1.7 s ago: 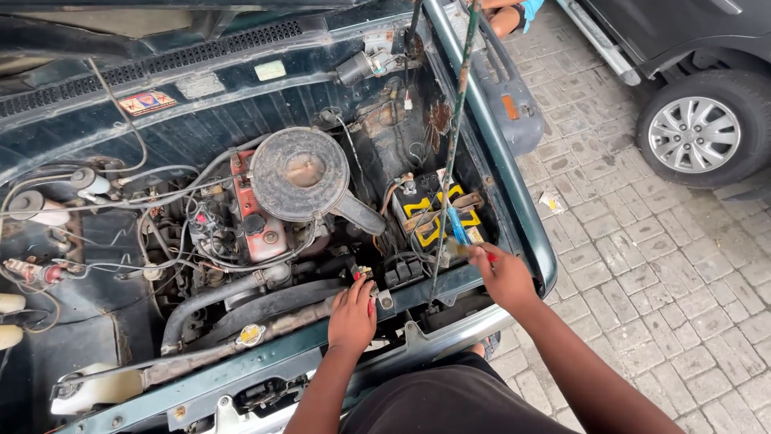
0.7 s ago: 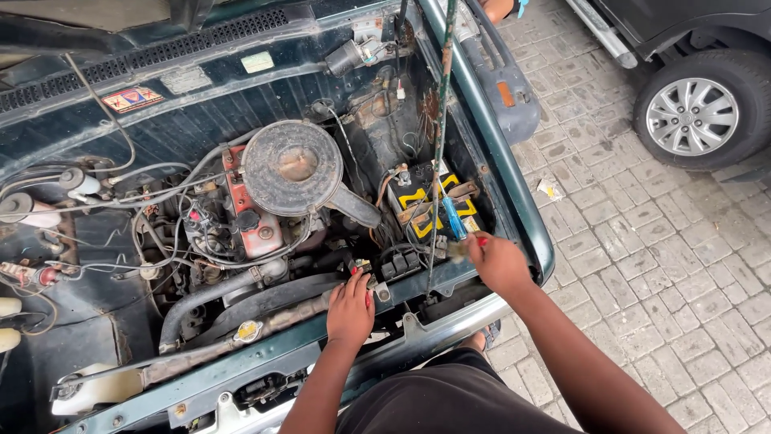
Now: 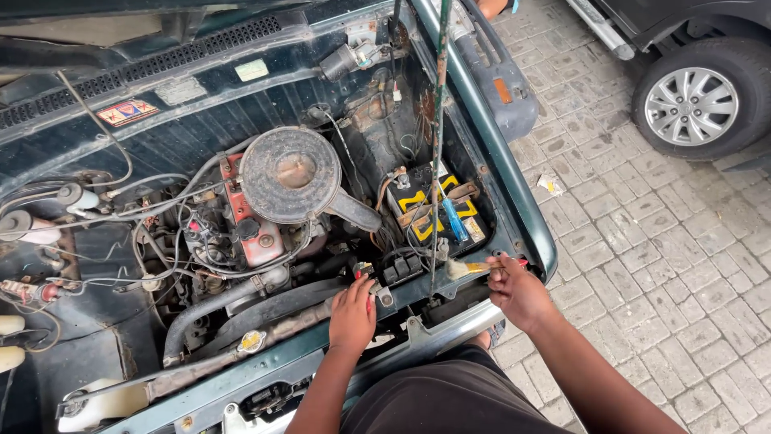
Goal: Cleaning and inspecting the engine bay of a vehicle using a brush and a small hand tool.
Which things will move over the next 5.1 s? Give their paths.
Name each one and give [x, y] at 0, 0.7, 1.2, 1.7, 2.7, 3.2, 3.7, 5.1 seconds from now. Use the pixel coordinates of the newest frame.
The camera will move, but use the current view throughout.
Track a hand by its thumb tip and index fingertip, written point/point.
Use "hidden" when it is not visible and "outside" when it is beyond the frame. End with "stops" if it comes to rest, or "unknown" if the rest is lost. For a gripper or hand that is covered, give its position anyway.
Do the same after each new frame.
wooden paintbrush with red-tipped handle: [487, 266] [438, 328] [425, 334] [459, 339] [461, 322] [468, 329] [501, 274] [470, 274]
small red-handled wire brush: [365, 291] [378, 328] [371, 329] [377, 356] [385, 331] [400, 327] [385, 327] [389, 302]
left hand: [371, 297]/[372, 284] [397, 333]/[393, 349] [363, 337]/[377, 362] [393, 334]/[394, 368] [419, 357]/[416, 339] [427, 364]/[424, 358] [415, 352]/[409, 344] [384, 307]/[390, 300]
right hand: [503, 255]/[489, 261] [470, 311]/[438, 323] [457, 313]/[428, 327] [401, 370]/[395, 333] [427, 344]/[423, 332] [443, 335]/[434, 344] [477, 273]/[470, 278] [445, 281]/[467, 303]

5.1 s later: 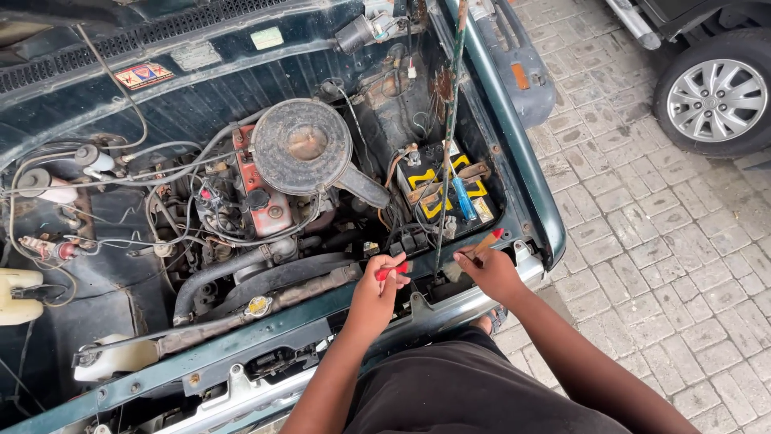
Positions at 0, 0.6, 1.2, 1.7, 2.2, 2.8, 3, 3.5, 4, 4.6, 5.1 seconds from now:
wooden paintbrush with red-tipped handle: [477, 250] [434, 269] [398, 259] [414, 262] [401, 257] [410, 263] [412, 266] [417, 269] [416, 287] [412, 282] [401, 290]
small red-handled wire brush: [395, 270] [377, 263] [357, 274] [357, 278] [360, 275] [358, 275] [359, 269] stops
left hand: [390, 275]/[396, 268] [378, 268]/[385, 264] [352, 277]/[365, 265] [357, 281]/[370, 268] [358, 279]/[371, 267] [358, 280]/[371, 267] [350, 276]/[364, 263] [340, 272]/[354, 259] stops
right hand: [452, 255]/[472, 277] [422, 282]/[439, 298] [394, 260]/[390, 246] [418, 276]/[413, 263] [397, 262]/[395, 246] [411, 276]/[410, 260] [410, 280]/[410, 264] [414, 273]/[408, 260] [411, 290]/[413, 306] [403, 282]/[415, 297] [392, 287]/[413, 307]

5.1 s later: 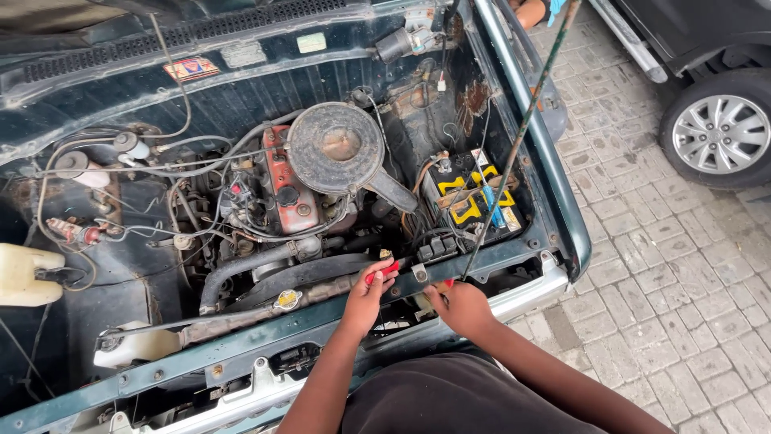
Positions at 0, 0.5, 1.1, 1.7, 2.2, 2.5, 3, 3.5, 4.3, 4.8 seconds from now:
wooden paintbrush with red-tipped handle: [435, 292] [454, 287] [549, 244] [549, 227] [541, 202] [534, 203] [537, 205] [525, 201] [523, 190] [516, 206]
right hand: [427, 288]/[446, 309] [449, 290]/[454, 301] [545, 238]/[536, 250] [557, 216]/[538, 230] [536, 201]/[542, 214] [530, 207]/[540, 222] [535, 201]/[530, 209] [530, 206]/[520, 203] [531, 195]/[521, 187] [531, 217]/[513, 203]

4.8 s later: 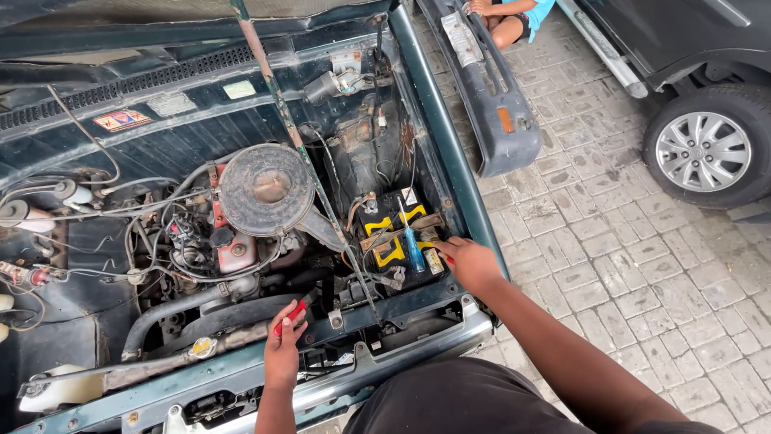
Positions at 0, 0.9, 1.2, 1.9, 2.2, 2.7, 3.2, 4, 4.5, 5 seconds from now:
wooden paintbrush with red-tipped handle: [438, 247] [444, 234] [435, 221] [434, 224] [435, 215] [426, 212] [426, 213] [409, 241] [413, 241] [405, 247]
right hand: [452, 258]/[437, 243] [450, 244]/[444, 230] [445, 224]/[446, 220] [438, 227]/[437, 222] [440, 214]/[437, 211] [426, 210]/[421, 226] [429, 206]/[419, 217] [410, 239]/[412, 238] [411, 239]/[411, 258] [400, 247]/[395, 247]

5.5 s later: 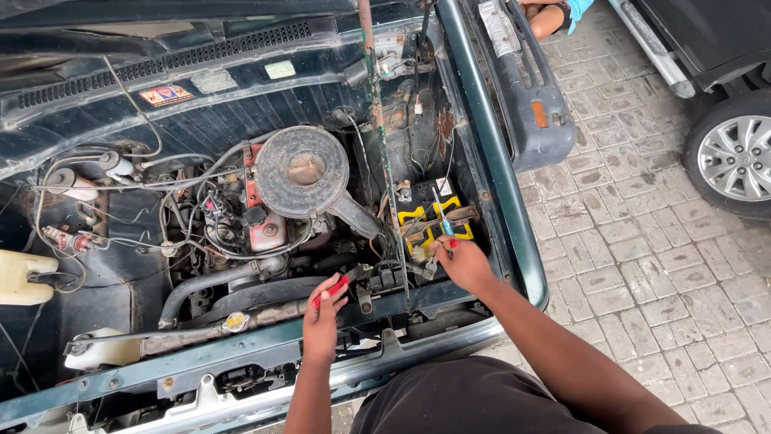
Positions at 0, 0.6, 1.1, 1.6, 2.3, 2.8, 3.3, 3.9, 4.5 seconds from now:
wooden paintbrush with red-tipped handle: [434, 248] [433, 251] [433, 249] [432, 249] [430, 254] [426, 261] [440, 260] [437, 268] [439, 242]
small red-handled wire brush: [339, 286] [382, 255] [402, 243] [408, 229] [405, 219] [405, 221] [383, 248] [370, 261] [371, 256]
left hand: [324, 292]/[337, 278] [389, 256]/[382, 252] [401, 250]/[398, 250] [413, 235]/[407, 237] [403, 228]/[397, 234] [404, 231]/[398, 236] [390, 237]/[388, 248] [390, 282]/[395, 264] [392, 279]/[395, 260]
right hand: [439, 247]/[433, 253] [433, 249]/[431, 251] [436, 251]/[431, 248] [437, 251]/[429, 247] [431, 253]/[420, 246] [427, 260]/[419, 253] [447, 260]/[436, 262] [444, 271]/[431, 260] [444, 248]/[433, 233]

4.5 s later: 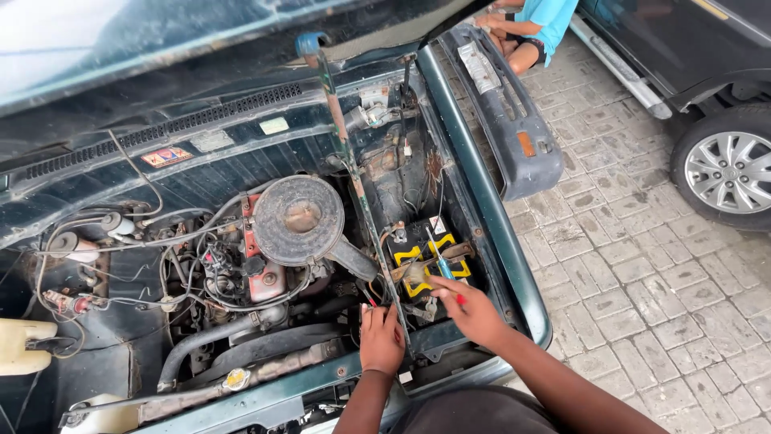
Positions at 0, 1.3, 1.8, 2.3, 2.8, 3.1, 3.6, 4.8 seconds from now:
wooden paintbrush with red-tipped handle: [436, 286] [488, 279] [493, 289] [474, 278] [477, 273] [478, 265] [482, 276] [442, 314]
small red-handled wire brush: [371, 301] [373, 308] [377, 311] [380, 308] [382, 312] [382, 312] [382, 310] [343, 337]
left hand: [394, 324]/[395, 304] [396, 329]/[395, 302] [397, 324]/[392, 304] [394, 323]/[392, 303] [392, 322]/[392, 304] [393, 321]/[393, 304] [395, 321]/[394, 302] [346, 327]/[342, 306]
right hand: [441, 293]/[429, 277] [491, 282]/[485, 279] [493, 289]/[494, 288] [475, 279]/[480, 279] [477, 276]/[476, 270] [480, 271]/[470, 259] [480, 275]/[486, 280] [446, 316]/[434, 309]

